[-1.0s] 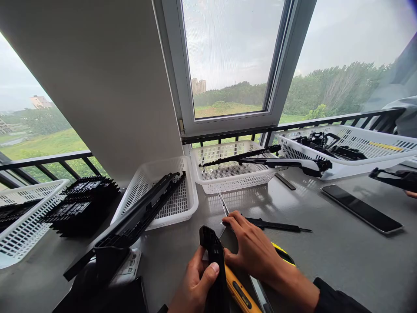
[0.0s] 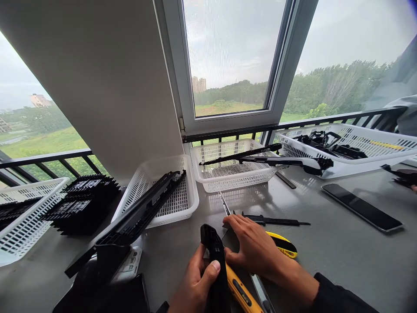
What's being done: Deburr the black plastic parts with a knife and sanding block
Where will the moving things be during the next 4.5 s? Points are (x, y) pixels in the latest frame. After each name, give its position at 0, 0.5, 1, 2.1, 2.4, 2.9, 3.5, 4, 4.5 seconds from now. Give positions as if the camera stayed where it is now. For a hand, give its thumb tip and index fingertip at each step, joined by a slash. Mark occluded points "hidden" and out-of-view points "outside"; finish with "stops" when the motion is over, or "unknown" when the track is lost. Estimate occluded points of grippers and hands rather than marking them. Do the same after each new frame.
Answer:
long black plastic part with angled end: (217, 264) (217, 265) (217, 265) (204, 266) (204, 265) (201, 261) (202, 262) (199, 261) hidden
gray and white sanding block: (231, 240) (231, 240) (232, 241) (228, 256) (227, 252) (220, 253) (218, 253) (219, 251) (220, 248)
left hand: (217, 258)/(219, 242) (217, 257)/(219, 242) (216, 258)/(219, 240) (218, 258)/(216, 250) (219, 259)/(215, 253) (216, 254)/(214, 253) (218, 256)/(215, 253) (213, 252)/(211, 252) unknown
right hand: (227, 247)/(223, 229) (226, 248)/(223, 229) (227, 248)/(222, 225) (234, 240)/(222, 231) (232, 240)/(222, 240) (231, 247)/(220, 252) (229, 252)/(214, 250) (231, 247)/(218, 245) (236, 245)/(222, 243)

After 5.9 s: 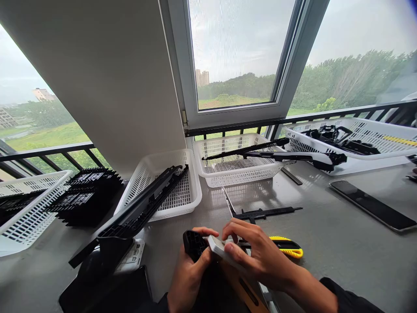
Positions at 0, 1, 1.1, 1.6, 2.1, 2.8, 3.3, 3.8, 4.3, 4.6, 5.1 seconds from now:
long black plastic part with angled end: (201, 252) (203, 254) (203, 254) (204, 251) (209, 280) (210, 280) (206, 268) (222, 262) (225, 259) (221, 256) (220, 256)
gray and white sanding block: (225, 250) (224, 248) (224, 248) (223, 248) (227, 255) (226, 254) (225, 258) (233, 238) (239, 224) (238, 229) (237, 228)
left hand: (213, 244)/(212, 238) (214, 252)/(211, 235) (214, 253)/(211, 235) (215, 254)/(212, 235) (206, 245)/(218, 237) (200, 239)/(217, 237) (195, 235)/(210, 229) (214, 250)/(216, 225) (220, 252)/(219, 226) (214, 251)/(216, 224) (213, 251)/(215, 223)
right hand: (224, 244)/(223, 247) (217, 258)/(215, 245) (219, 258)/(215, 245) (221, 259)/(208, 239) (223, 271)/(209, 241) (221, 273)/(206, 243) (217, 271)/(212, 245) (224, 240)/(225, 224) (229, 231)/(226, 215) (231, 237)/(224, 218) (231, 236)/(224, 216)

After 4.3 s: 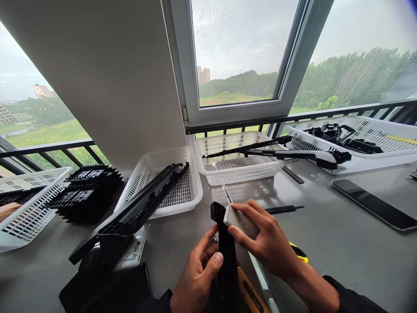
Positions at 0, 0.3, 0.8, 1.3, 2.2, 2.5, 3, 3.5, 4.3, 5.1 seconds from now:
long black plastic part with angled end: (226, 256) (221, 254) (220, 254) (226, 255) (224, 251) (220, 250) (224, 254) (221, 237) (217, 237) (217, 239)
gray and white sanding block: (240, 223) (239, 227) (238, 226) (243, 217) (238, 227) (234, 247) (236, 241) (236, 252) (235, 252) (237, 255)
left hand: (220, 250)/(219, 224) (214, 249)/(217, 222) (214, 249)/(215, 221) (221, 253)/(219, 221) (219, 252)/(223, 228) (218, 250)/(227, 230) (221, 252)/(229, 228) (220, 249)/(227, 228) (213, 243)/(225, 229) (214, 243)/(226, 233)
right hand: (230, 229)/(227, 213) (232, 235)/(225, 216) (232, 234)/(225, 214) (235, 225)/(229, 206) (232, 239)/(223, 219) (233, 261)/(218, 238) (236, 257)/(219, 235) (237, 264)/(222, 243) (236, 261)/(219, 240) (237, 280)/(219, 254)

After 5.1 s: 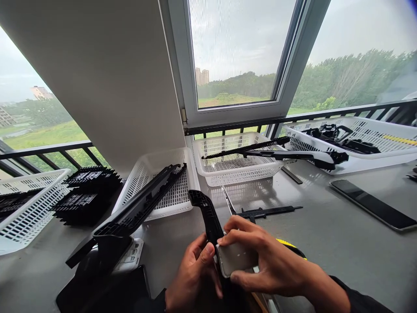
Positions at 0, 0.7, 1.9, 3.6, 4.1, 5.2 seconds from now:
long black plastic part with angled end: (216, 241) (224, 253) (222, 249) (226, 255) (230, 256) hidden
gray and white sanding block: (236, 257) (240, 239) (236, 254) (241, 227) (249, 217) (237, 230)
left hand: (213, 245)/(225, 235) (218, 251)/(230, 241) (220, 258)/(234, 251) (227, 271)/(243, 254) (231, 278)/(246, 256) unknown
right hand: (236, 282)/(218, 256) (235, 261)/(222, 239) (236, 257)/(222, 234) (232, 237)/(228, 223) (238, 222)/(234, 209) (230, 233)/(225, 212)

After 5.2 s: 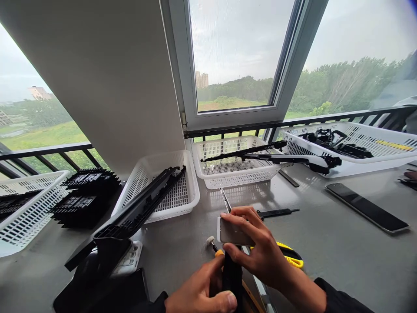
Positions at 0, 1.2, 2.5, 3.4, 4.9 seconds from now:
gray and white sanding block: (235, 231) (240, 224) (225, 220) (225, 217) (240, 229)
right hand: (228, 234)/(223, 214) (232, 229)/(226, 212) (243, 224)/(224, 210) (236, 233)/(222, 206) (234, 237)/(231, 229)

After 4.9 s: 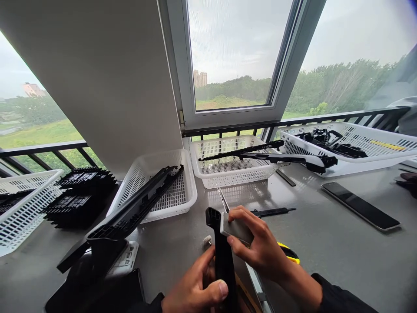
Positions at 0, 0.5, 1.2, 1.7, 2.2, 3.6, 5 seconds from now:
long black plastic part with angled end: (223, 258) (223, 257) (220, 256) (213, 253) (219, 254) hidden (212, 235)
gray and white sanding block: (237, 229) (236, 229) (237, 225) (231, 247) (236, 235) (231, 254) (233, 243)
left hand: (228, 284)/(238, 249) (224, 281)/(235, 248) (219, 273)/(234, 245) (219, 268)/(229, 238) (218, 262)/(233, 249) unknown
right hand: (231, 237)/(228, 229) (234, 238)/(226, 220) (233, 235)/(218, 216) (228, 252)/(220, 230) (232, 248)/(225, 229) (231, 266)/(220, 241) (233, 256)/(221, 234)

